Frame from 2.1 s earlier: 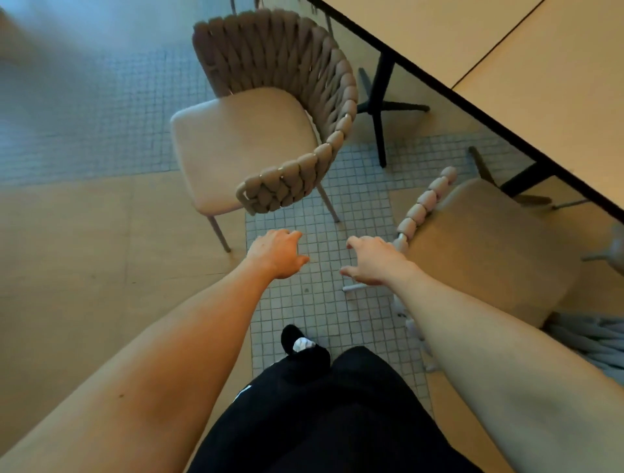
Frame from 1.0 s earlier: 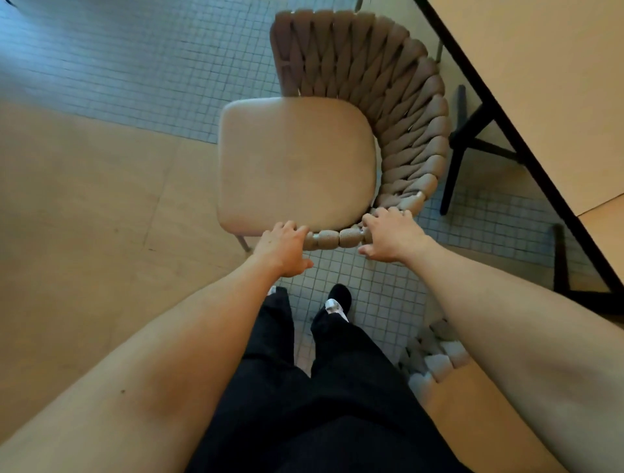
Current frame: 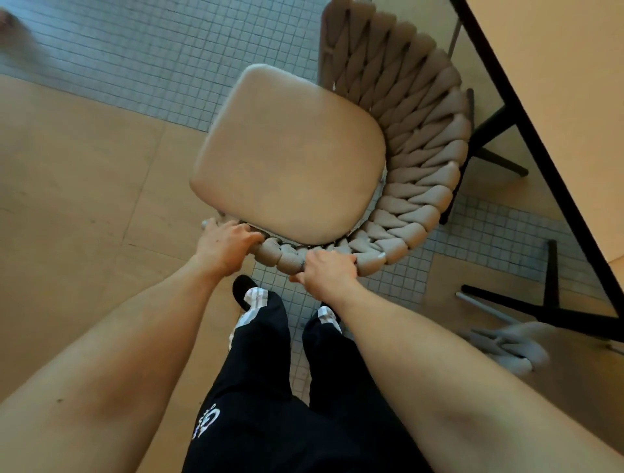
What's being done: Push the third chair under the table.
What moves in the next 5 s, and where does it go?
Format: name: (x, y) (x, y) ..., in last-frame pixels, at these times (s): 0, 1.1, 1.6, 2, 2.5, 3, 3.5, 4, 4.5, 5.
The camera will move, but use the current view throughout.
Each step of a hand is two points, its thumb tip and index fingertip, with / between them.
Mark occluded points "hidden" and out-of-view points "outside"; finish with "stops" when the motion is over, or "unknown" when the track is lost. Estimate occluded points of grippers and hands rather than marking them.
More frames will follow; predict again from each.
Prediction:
woven-back chair with beige seat: (322, 156) (319, 159) (312, 159) (306, 161) (306, 162) (305, 163) (304, 167) stops
left hand: (236, 248)/(262, 237) (314, 271)/(327, 264) (266, 262)/(283, 254) (235, 262)/(242, 241) (321, 281)/(323, 258) (307, 273)/(319, 265) (237, 257)/(252, 246) (273, 277)/(277, 255) (322, 266)/(336, 244) (293, 269)/(308, 261)
right hand: (292, 274)/(312, 264) (390, 260)/(392, 239) (341, 272)/(350, 253) (320, 282)/(320, 260) (393, 249)/(380, 223) (387, 242)/(385, 231) (322, 271)/(320, 254) (346, 272)/(334, 254) (396, 247)/(388, 230) (369, 261)/(368, 251)

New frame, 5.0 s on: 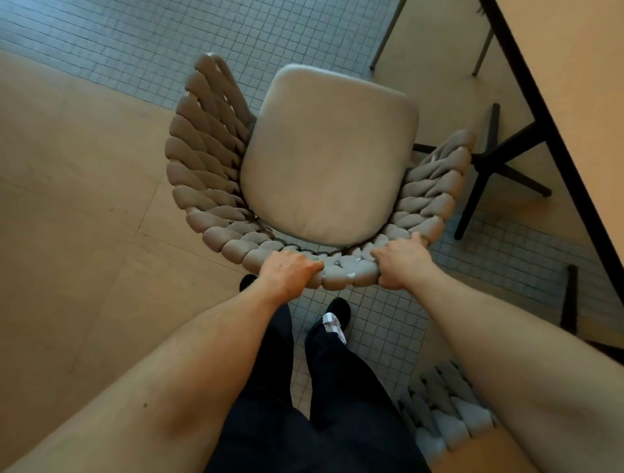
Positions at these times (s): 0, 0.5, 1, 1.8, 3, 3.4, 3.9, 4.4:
woven-back chair with beige seat: (320, 173) (307, 170) (308, 168) (308, 176) (294, 181) stops
left hand: (302, 273)/(318, 266) (234, 263)/(247, 247) (319, 300)/(320, 276) (296, 295)/(314, 280) (267, 288)/(264, 266) (246, 257)/(248, 236) (234, 245)/(241, 222) (231, 258)/(246, 233)
right hand: (381, 271)/(380, 260) (303, 294)/(313, 272) (376, 282)/(371, 259) (352, 297)/(366, 273) (279, 301)/(306, 274) (262, 276)/(297, 260) (231, 277)/(277, 269) (220, 285)/(264, 282)

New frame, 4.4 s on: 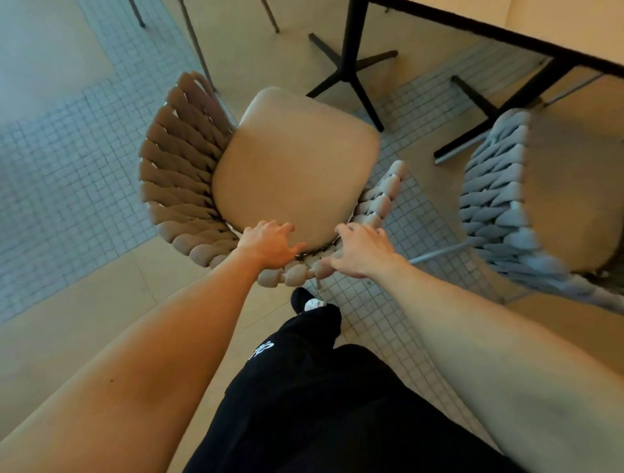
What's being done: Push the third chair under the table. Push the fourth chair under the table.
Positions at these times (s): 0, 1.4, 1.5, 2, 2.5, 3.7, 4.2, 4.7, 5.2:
woven-back chair with beige seat: (276, 178) (281, 185) (282, 184) (287, 176) (305, 152) (323, 143) (326, 144) (332, 128) (332, 128)
left hand: (305, 243)/(291, 227) (201, 274)/(223, 234) (200, 276)/(221, 244) (206, 242)/(227, 236) (239, 210)/(258, 202) (266, 195)/(282, 187) (274, 204)/(284, 179) (258, 147)/(249, 146) (198, 124)/(191, 116)
right hand: (321, 257)/(338, 233) (232, 275)/(263, 255) (230, 284)/(260, 260) (259, 266)/(261, 254) (290, 230)/(290, 219) (317, 212)/(317, 201) (308, 215)/(318, 199) (284, 169)/(302, 153) (229, 133)/(244, 110)

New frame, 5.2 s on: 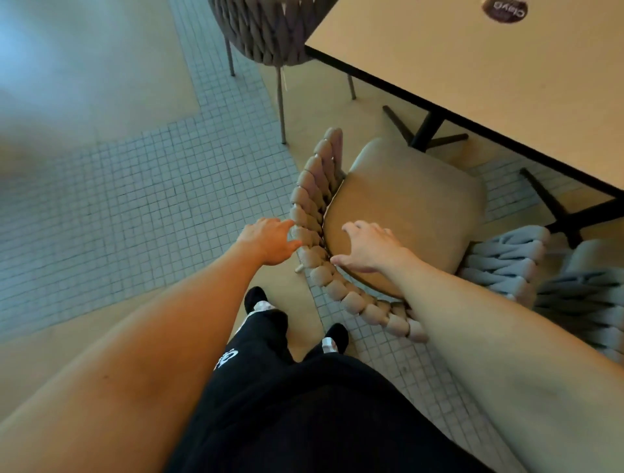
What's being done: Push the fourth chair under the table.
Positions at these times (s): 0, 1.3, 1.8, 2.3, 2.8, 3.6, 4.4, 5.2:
woven-back chair with beige seat: (268, 31) (268, 31) (268, 31) (268, 31) (268, 31) outside outside outside
left hand: (302, 239)/(292, 222) (163, 104)/(161, 95) (185, 28)/(182, 24) outside outside outside outside outside
right hand: (330, 256)/(344, 228) (187, 115)/(210, 98) (210, 42)/(230, 35) outside outside outside outside (255, 10)/(270, 9)

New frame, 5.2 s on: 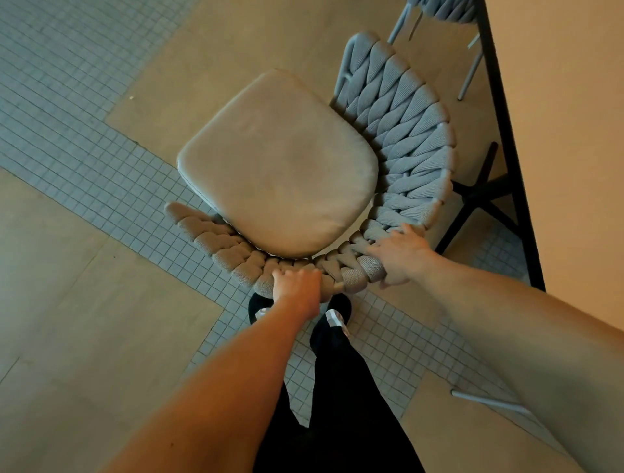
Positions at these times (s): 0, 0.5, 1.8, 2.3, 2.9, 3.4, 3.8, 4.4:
woven-back chair with beige seat: (307, 168) (302, 172) (293, 180) (291, 181) (280, 177) (280, 177) (280, 178) (279, 172)
left hand: (313, 302)/(313, 278) (285, 287)/(295, 272) (332, 295)/(333, 266) (300, 290)/(317, 275) (227, 290)/(242, 268) (314, 301)/(315, 273) (310, 294)/(321, 277) (232, 287)/(260, 265)
right hand: (375, 287)/(371, 256) (343, 294)/(352, 267) (382, 278)/(372, 247) (354, 292)/(359, 265) (284, 310)/(297, 278) (370, 281)/(361, 248) (362, 282)/(364, 250) (287, 312)/(312, 278)

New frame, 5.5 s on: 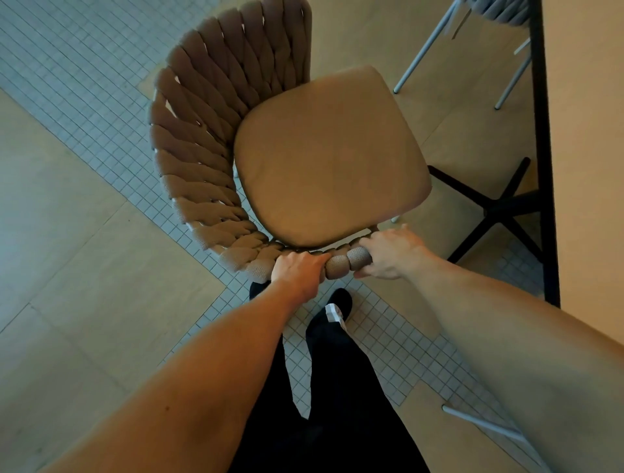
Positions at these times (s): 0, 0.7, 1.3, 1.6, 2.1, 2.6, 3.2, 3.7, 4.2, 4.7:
woven-back chair with beige seat: (300, 156) (295, 166) (298, 164) (298, 164) (298, 164) (298, 164) (298, 164) (298, 164) (297, 167) (300, 170)
left hand: (317, 273)/(332, 251) (250, 268)/(277, 253) (270, 267)/(261, 246) (260, 252)/(251, 238) (221, 231)/(231, 207) (197, 230)/(219, 208) (145, 242)/(185, 217) (133, 189)/(178, 168) (142, 138)/(188, 133) (159, 131)/(180, 131)
right hand: (352, 274)/(365, 253) (279, 291)/(307, 276) (287, 292)/(307, 261) (272, 283)/(298, 251) (222, 257)/(269, 241) (185, 259)/(244, 254) (119, 267)/(181, 272) (111, 210)/(169, 226) (138, 163)/(184, 186) (156, 172)/(185, 178)

